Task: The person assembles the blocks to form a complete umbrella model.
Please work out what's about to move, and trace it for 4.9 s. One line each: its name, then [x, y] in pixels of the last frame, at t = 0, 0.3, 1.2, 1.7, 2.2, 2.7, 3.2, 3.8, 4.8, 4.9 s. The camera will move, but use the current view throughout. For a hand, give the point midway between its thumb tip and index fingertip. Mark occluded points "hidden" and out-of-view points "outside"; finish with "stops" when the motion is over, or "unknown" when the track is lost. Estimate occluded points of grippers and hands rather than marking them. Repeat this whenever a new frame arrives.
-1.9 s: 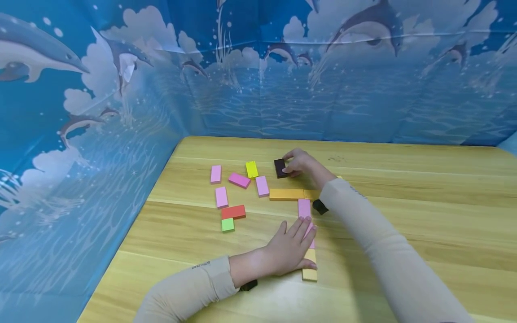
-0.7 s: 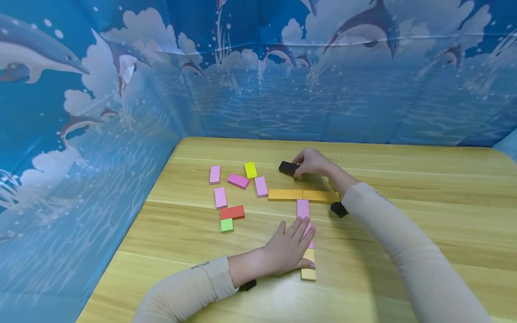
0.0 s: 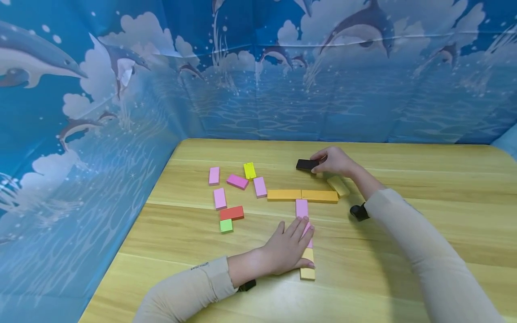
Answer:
dark brown block: [307, 165] [314, 167] [321, 169] stops
right hand: [319, 165] [325, 167] [336, 169] [336, 170] [336, 169] [326, 161] [296, 157] [263, 165] [260, 175] [261, 175]

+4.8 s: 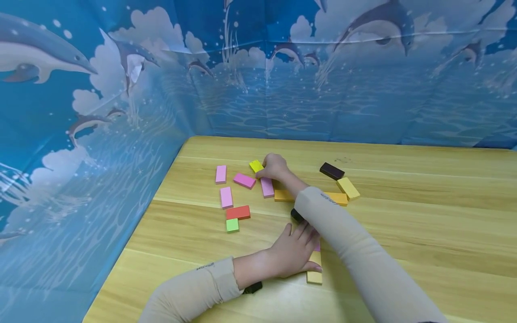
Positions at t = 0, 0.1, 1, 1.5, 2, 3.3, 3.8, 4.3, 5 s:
bright yellow block: [256, 167] [257, 166] [265, 166] [276, 157] [290, 155] [312, 161] stops
right hand: [267, 175] [269, 174] [278, 168] [290, 161] [303, 158] [324, 161] [325, 162] [325, 162] [334, 156]

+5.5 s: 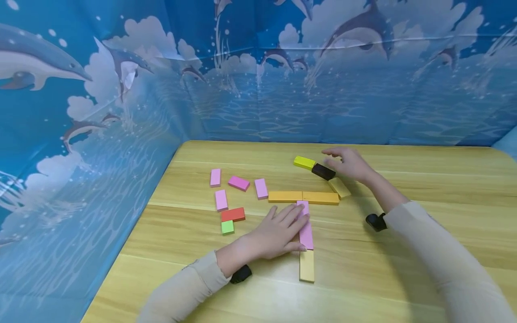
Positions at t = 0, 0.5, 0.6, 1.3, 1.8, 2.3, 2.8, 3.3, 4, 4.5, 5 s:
magenta block: [238, 183] [238, 183] [238, 183] [238, 183] [238, 183] [239, 184] [239, 184] [239, 181] [247, 170] [260, 165] [268, 168]
right hand: [330, 157] [314, 205] [311, 219] unknown

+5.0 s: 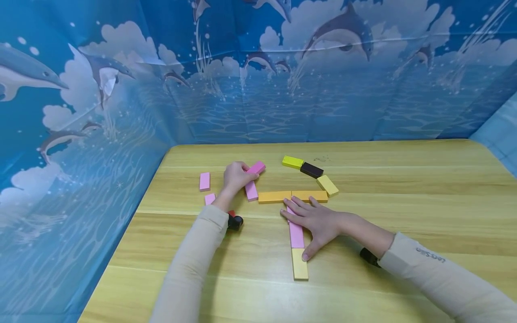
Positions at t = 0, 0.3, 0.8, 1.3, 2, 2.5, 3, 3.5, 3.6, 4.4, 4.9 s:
left hand: [262, 174] [263, 175] [260, 174] [259, 175] [258, 174] [245, 172] [219, 172] [212, 179] [212, 180] [214, 183] [219, 181]

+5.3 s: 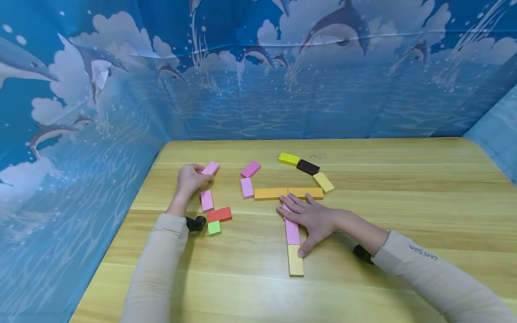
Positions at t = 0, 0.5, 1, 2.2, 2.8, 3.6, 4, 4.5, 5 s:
light pink block: [210, 170] [217, 162] [228, 159] [259, 153] [268, 154] [269, 156] stops
left hand: [217, 174] [224, 166] [234, 163] [265, 155] [274, 155] [274, 158] stops

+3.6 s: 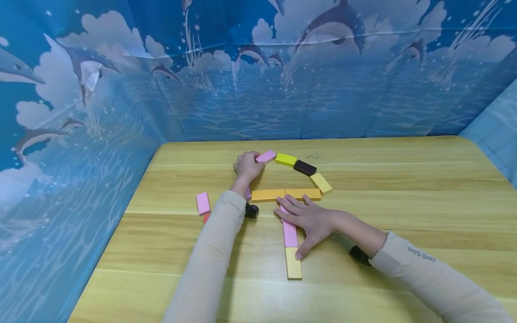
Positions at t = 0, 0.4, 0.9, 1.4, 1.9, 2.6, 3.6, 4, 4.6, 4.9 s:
left hand: [270, 159] [270, 160] [270, 161] [269, 161] [266, 155] [247, 150] [210, 181] [210, 196] [210, 203] [207, 201]

